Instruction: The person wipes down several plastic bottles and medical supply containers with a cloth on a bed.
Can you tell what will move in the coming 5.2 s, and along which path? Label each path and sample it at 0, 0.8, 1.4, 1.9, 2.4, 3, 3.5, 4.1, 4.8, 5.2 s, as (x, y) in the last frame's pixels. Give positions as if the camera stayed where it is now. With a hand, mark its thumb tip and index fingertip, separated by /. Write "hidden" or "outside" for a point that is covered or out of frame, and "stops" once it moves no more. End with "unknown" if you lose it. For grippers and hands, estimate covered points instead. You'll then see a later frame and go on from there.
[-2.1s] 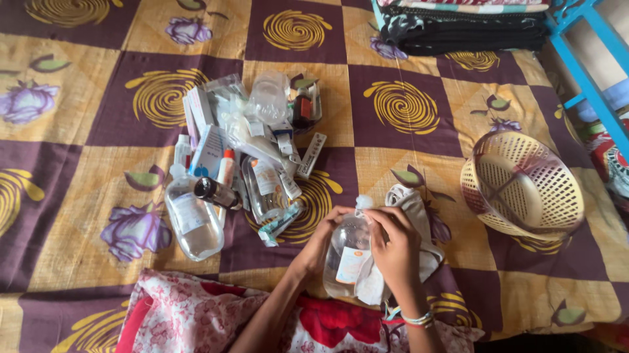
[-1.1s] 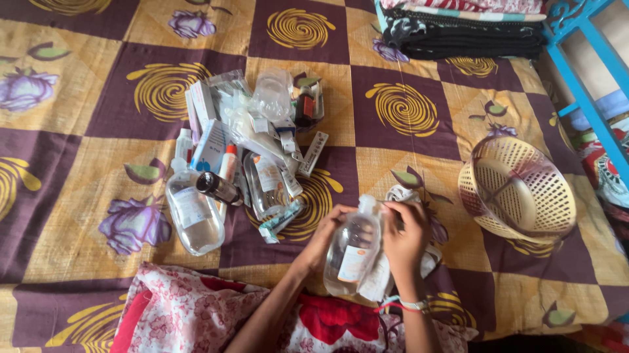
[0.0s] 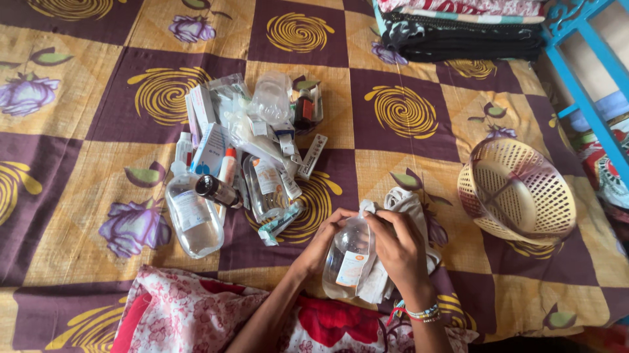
clear plastic saline bottle with orange and white label: (350, 256) (354, 260) (351, 259) (358, 263) (354, 264) (350, 267) (349, 257) (348, 248) (336, 236) (339, 233)
off-white wiping cloth: (401, 243) (402, 249) (396, 251) (398, 255) (397, 255) (407, 247) (400, 242) (408, 247) (401, 245) (396, 242)
left hand: (343, 222)/(359, 219) (342, 225)/(362, 222) (338, 221)/(358, 221) (350, 232)/(365, 228) (347, 230)/(365, 229) (353, 234)/(361, 226) (336, 219)/(351, 220) (343, 221)/(353, 216) (332, 212)/(336, 207) (332, 207)/(335, 204)
right hand: (380, 226)/(370, 213) (386, 224)/(386, 217) (384, 220)/(387, 211) (387, 219)/(377, 212) (384, 222)/(379, 216) (368, 232)/(373, 226) (382, 240)/(387, 230) (378, 229)/(379, 218) (349, 238)/(343, 224) (356, 269)/(347, 256)

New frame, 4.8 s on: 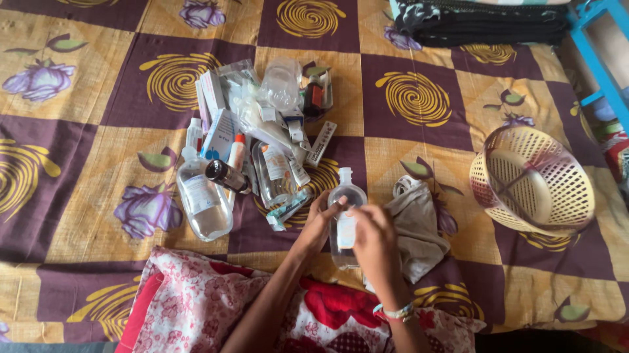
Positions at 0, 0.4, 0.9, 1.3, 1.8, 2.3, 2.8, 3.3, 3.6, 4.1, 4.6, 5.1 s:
clear plastic saline bottle with orange and white label: (346, 222) (349, 219) (348, 217) (347, 211) (347, 221) (339, 236) (326, 234) (330, 225) (329, 217) (331, 210) (330, 224) (328, 224)
left hand: (342, 197)/(347, 192) (342, 193)/(346, 190) (343, 191)/(344, 187) (340, 188)/(342, 183) (339, 194)/(344, 187) (341, 209)/(343, 192) (334, 201)/(343, 192) (324, 188)/(339, 187) (322, 184)/(336, 182) (322, 180)/(336, 179) (318, 183)/(336, 183) (312, 184)/(333, 184)
right hand: (359, 225)/(353, 210) (365, 255)/(356, 242) (362, 259)/(355, 250) (350, 257)/(340, 246) (362, 208)/(355, 196) (366, 240)/(365, 234) (349, 258)/(339, 238) (357, 213)/(348, 199) (345, 262)/(335, 254) (332, 264)/(319, 253) (351, 208)/(345, 195) (347, 213)/(340, 203)

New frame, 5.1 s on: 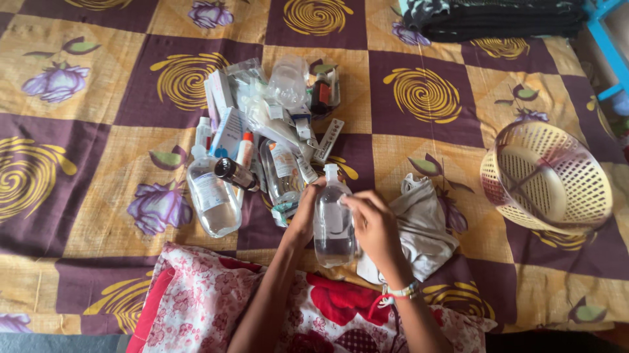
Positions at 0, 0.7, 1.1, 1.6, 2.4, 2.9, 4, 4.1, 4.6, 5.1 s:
off-white wiping cloth: (417, 231) (416, 224) (410, 223) (413, 222) (417, 225) (424, 225) stops
left hand: (317, 180)/(338, 181) (316, 173)/(335, 173) (316, 174)/(334, 176) (311, 173)/(335, 173) (309, 178)/(345, 179) (300, 186)/(332, 178) (292, 191)/(323, 178) stops
right hand: (352, 209)/(345, 199) (352, 214)/(348, 203) (357, 260)/(350, 250) (361, 248)/(356, 240) (380, 251)/(380, 241) (379, 251)/(377, 238) (372, 247)/(370, 234) (371, 249)/(367, 235) (365, 255)/(361, 244) (377, 249)/(376, 240)

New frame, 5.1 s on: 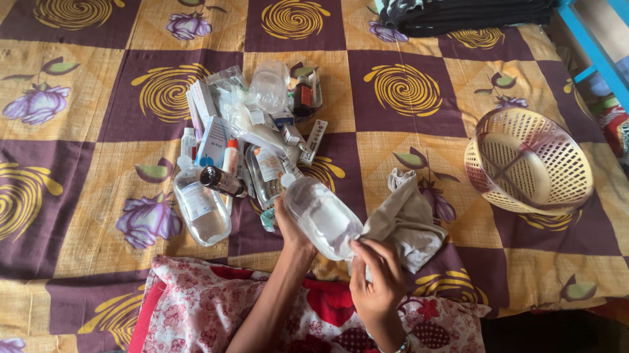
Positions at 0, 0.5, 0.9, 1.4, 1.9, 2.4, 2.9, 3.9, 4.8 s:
clear plastic saline bottle with orange and white label: (321, 217) (339, 224) (348, 219) (341, 210) (333, 211) (333, 199) (324, 195) (351, 208) (439, 148)
cream and maroon perforated plastic basket: (528, 162) (528, 162) (528, 162) (528, 162) (528, 162) (528, 162) (528, 162) (528, 162) (483, 173)
left hand: (276, 199)/(309, 183) (328, 201)/(332, 193) (355, 223)/(351, 201) (352, 213)/(347, 197) (349, 200)/(326, 176) (336, 179)/(314, 179) (324, 168)/(303, 173) (345, 186)/(326, 184) (408, 141)/(390, 121)
right hand: (359, 248)/(357, 239) (364, 213)/(360, 197) (371, 212)/(366, 197) (364, 225)/(368, 210) (348, 230)/(344, 219) (332, 218)/(324, 208) (347, 203)/(344, 197) (366, 234)/(366, 229) (444, 209)/(445, 207)

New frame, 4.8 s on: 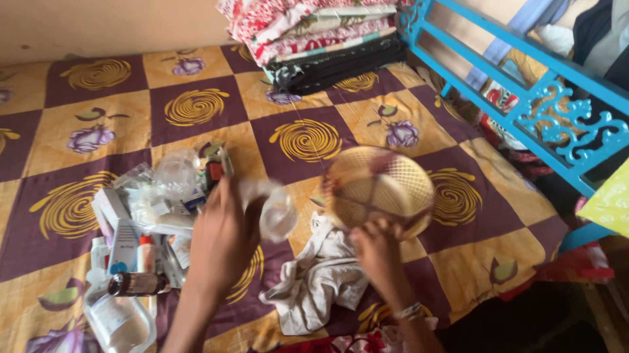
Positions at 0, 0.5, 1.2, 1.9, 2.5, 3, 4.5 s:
clear plastic saline bottle with orange and white label: (272, 209) (386, 163) (377, 165) stops
off-white wiping cloth: (318, 277) (318, 277) (318, 277) (318, 277) (331, 270) (324, 263) (323, 272)
cream and maroon perforated plastic basket: (378, 193) (378, 207) (371, 206) (367, 198) stops
clear plastic saline bottle with orange and white label: (182, 253) (182, 253) (182, 253) (182, 253) (189, 241) (192, 248) (248, 261)
left hand: (264, 201)/(240, 190) (390, 146)/(391, 131) (382, 150)/(373, 128) (212, 254)/(208, 244) (213, 227)/(160, 237) (204, 257)/(165, 247) (258, 272)/(227, 256)
right hand: (355, 237)/(356, 235) (355, 254)/(353, 247) (354, 253)/(350, 242) (302, 254)/(303, 237) (274, 301)/(270, 273) (278, 282)/(280, 272) (298, 263)/(298, 258)

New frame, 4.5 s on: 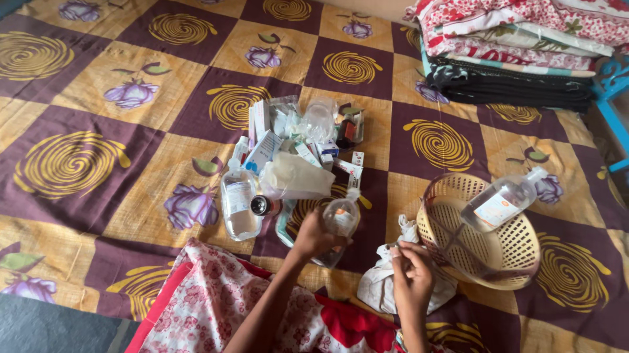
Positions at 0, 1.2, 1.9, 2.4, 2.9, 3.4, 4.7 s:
clear plastic saline bottle with orange and white label: (336, 227) (355, 219) (357, 223) (355, 225) (352, 226) (356, 225) (350, 221)
left hand: (349, 240)/(329, 213) (347, 204)/(354, 197) (346, 203)/(362, 196) (344, 201)/(362, 198) (349, 204)/(364, 198) (344, 202)/(362, 196) (341, 199)/(359, 193)
right hand: (393, 253)/(395, 248) (371, 214)/(373, 200) (378, 220)/(382, 207) (379, 209)/(380, 201) (366, 206)/(369, 198) (347, 255)/(344, 240) (351, 254)/(352, 243)

